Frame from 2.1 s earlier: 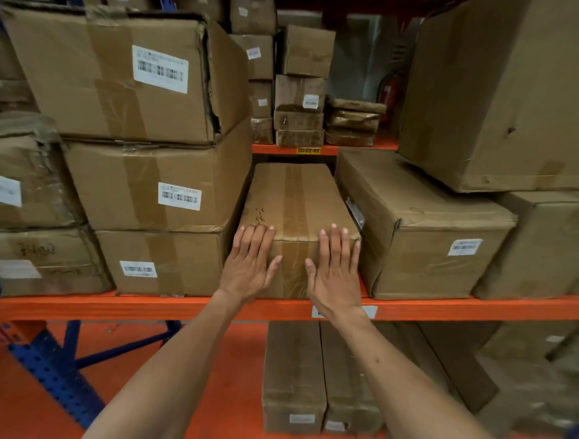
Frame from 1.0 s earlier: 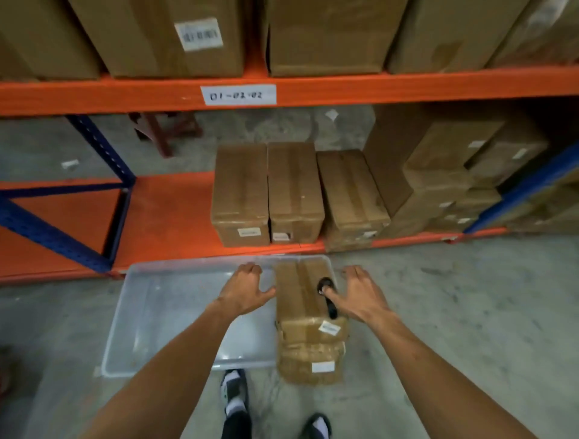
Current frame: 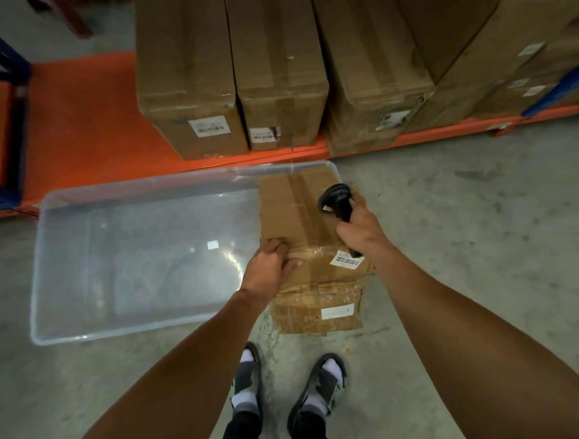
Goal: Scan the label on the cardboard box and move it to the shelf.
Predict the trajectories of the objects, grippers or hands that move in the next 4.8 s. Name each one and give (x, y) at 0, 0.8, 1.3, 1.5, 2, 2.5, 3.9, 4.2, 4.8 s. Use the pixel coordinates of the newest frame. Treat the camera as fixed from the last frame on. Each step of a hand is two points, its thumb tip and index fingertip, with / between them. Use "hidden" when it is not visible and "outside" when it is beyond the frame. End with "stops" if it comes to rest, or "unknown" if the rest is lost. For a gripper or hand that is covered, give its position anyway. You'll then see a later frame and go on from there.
flat cardboard box with tilted barcode label: (303, 226) (314, 225) (316, 228) (315, 227) (315, 226) (308, 228) (265, 227) stops
black handheld barcode scanner: (341, 210) (364, 311) (374, 305) (370, 300) (370, 302) (367, 306) (335, 246) (334, 246) (329, 248)
left hand: (299, 260)/(288, 245) (302, 270)/(294, 240) (308, 268)/(295, 239) (308, 268)/(295, 240) (307, 267)/(295, 239) (298, 274)/(285, 239) (232, 269)/(222, 239) stops
right hand: (339, 224)/(350, 196) (356, 317)/(382, 278) (365, 295)/(390, 283) (361, 290)/(386, 278) (361, 293)/(387, 282) (352, 307)/(383, 287) (328, 264)/(347, 255) (327, 262)/(347, 258) (314, 246)/(345, 238)

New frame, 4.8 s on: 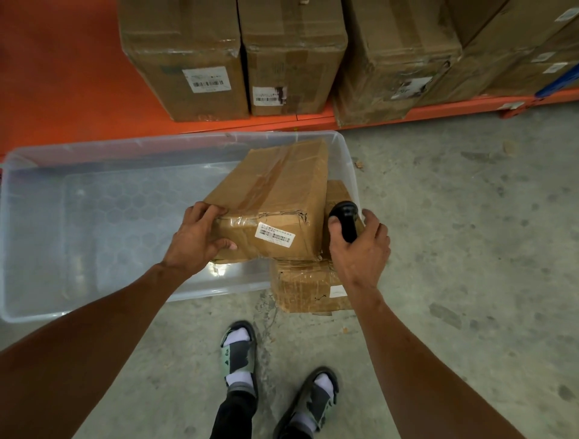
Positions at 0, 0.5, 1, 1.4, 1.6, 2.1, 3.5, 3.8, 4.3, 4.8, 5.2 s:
flat cardboard box with tilted barcode label: (270, 201) (261, 196) (254, 197) (253, 199) (257, 200) (267, 219) hidden hidden hidden hidden hidden
black handheld barcode scanner: (346, 223) (351, 234) stops
left hand: (236, 246)/(225, 210) (220, 207)/(217, 200) (224, 205)/(210, 192) (221, 206)/(207, 192) (221, 207)/(208, 192) (197, 223)/(174, 197) unknown
right hand: (332, 220)/(364, 213) (276, 203)/(304, 183) (275, 207)/(300, 185) (271, 204)/(295, 182) (287, 210)/(306, 188) (339, 251)/(368, 215) unknown

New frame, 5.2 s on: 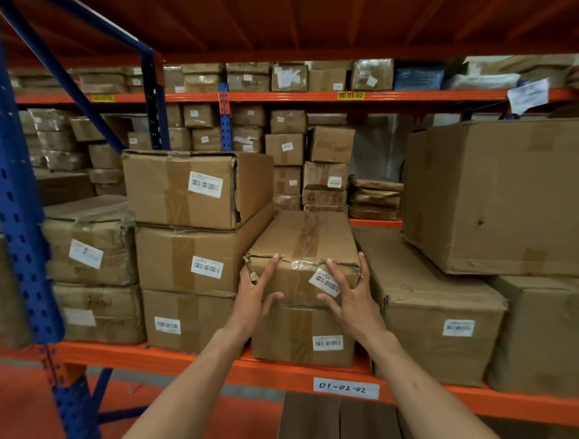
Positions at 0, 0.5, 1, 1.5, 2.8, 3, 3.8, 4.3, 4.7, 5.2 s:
flat cardboard box with tilted barcode label: (305, 262) (289, 314) stops
left hand: (280, 291)/(279, 253) (297, 407)/(278, 374) outside outside outside outside outside outside outside outside
right hand: (319, 295)/(328, 259) (348, 403)/(367, 365) outside outside outside outside outside outside outside outside

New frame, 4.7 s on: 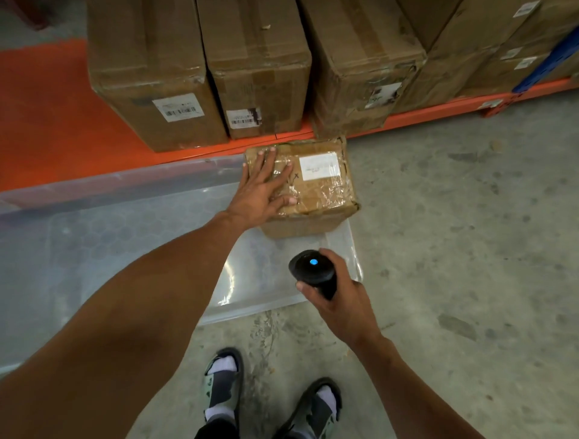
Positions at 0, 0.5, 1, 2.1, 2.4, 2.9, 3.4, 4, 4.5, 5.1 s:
heavily taped cardboard box with white label: (300, 186) (299, 188) (306, 204) (307, 230) (304, 250) (304, 257) (304, 194) hidden hidden hidden
black handheld barcode scanner: (315, 273) (270, 255) (264, 259) hidden hidden hidden hidden hidden hidden hidden
left hand: (293, 198)/(290, 161) (285, 186)/(283, 156) (290, 202)/(288, 172) (282, 210)/(258, 180) (286, 225)/(278, 217) (284, 243)/(275, 224) (224, 158)/(220, 115) unknown
right hand: (299, 286)/(319, 252) (265, 267)/(269, 244) (262, 270)/(264, 250) (332, 173)/(339, 180) (332, 223)/(342, 214) (337, 243)/(346, 229) (411, 161)/(434, 125) unknown

